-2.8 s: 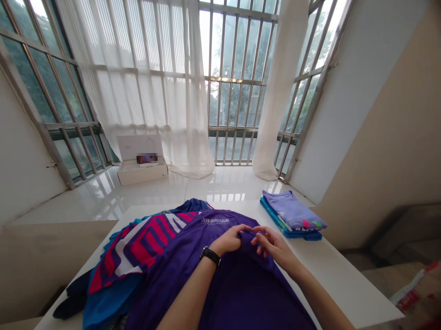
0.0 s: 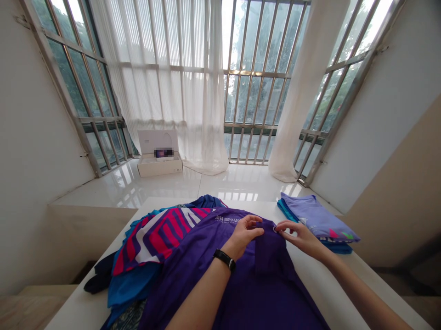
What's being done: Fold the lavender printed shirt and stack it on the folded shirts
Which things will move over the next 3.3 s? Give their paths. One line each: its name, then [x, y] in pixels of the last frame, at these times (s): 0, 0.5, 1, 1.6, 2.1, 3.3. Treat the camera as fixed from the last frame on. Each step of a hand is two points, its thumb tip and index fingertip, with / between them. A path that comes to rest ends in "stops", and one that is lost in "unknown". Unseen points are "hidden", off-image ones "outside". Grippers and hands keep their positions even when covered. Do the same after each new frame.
purple shirt with pink patterned sleeve: [224, 270] [222, 269] [223, 267] [224, 268] [225, 274] [224, 260]
left hand: [266, 233]/[262, 222] [265, 229]/[265, 226] [255, 223]/[253, 223] [244, 230]/[244, 219] [246, 232]/[239, 221] [213, 206]/[207, 207]
right hand: [277, 230]/[275, 233] [268, 224]/[269, 226] [268, 221]/[277, 227] [260, 239]/[258, 231] [253, 240]/[254, 226] unknown

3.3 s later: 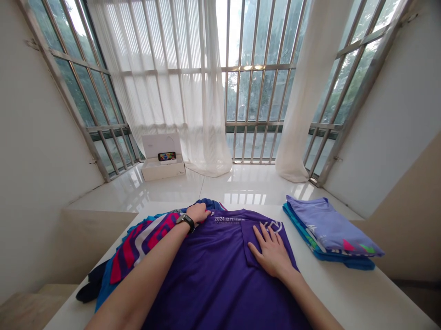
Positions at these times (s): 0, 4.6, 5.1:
purple shirt with pink patterned sleeve: [222, 270] [228, 283] [226, 281]
left hand: [211, 212]/[206, 212] [282, 259]/[284, 262] [282, 263]/[282, 252]

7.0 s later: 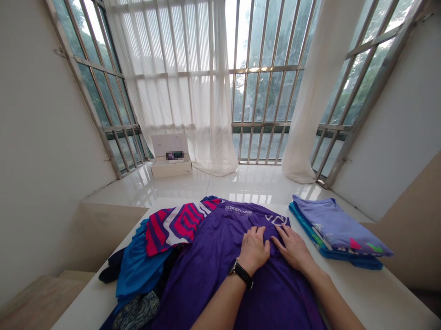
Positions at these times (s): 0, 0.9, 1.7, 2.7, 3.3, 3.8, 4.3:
purple shirt with pink patterned sleeve: [233, 266] [233, 268] [234, 266] [236, 264] [235, 272] [238, 274] [239, 274]
left hand: [269, 241]/[265, 228] [257, 242]/[252, 219] [254, 237]/[250, 221] [230, 221]/[224, 203] [172, 249]/[165, 235] [166, 234]/[158, 223] [199, 211]/[190, 200]
right hand: [273, 238]/[275, 226] [276, 227]/[275, 219] [265, 230]/[267, 217] [257, 229]/[262, 216] stops

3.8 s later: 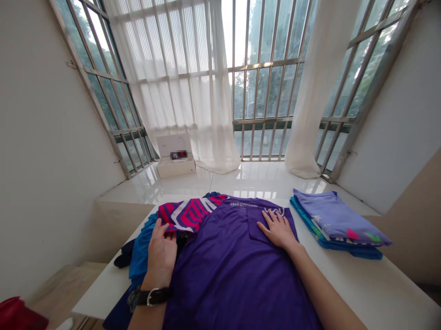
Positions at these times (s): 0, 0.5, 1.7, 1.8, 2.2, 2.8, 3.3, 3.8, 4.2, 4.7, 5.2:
purple shirt with pink patterned sleeve: [237, 262] [238, 262] [242, 255] [242, 255] [243, 252] [242, 252] stops
left hand: [170, 225]/[163, 216] [200, 205]/[191, 195] [237, 209]/[235, 208] [237, 206]/[235, 207] [239, 204]/[238, 205] [240, 215]/[235, 217] [248, 213]/[242, 213] [255, 216]/[253, 210] [250, 214]/[252, 207] [247, 217]/[250, 207] [250, 221]/[245, 208]

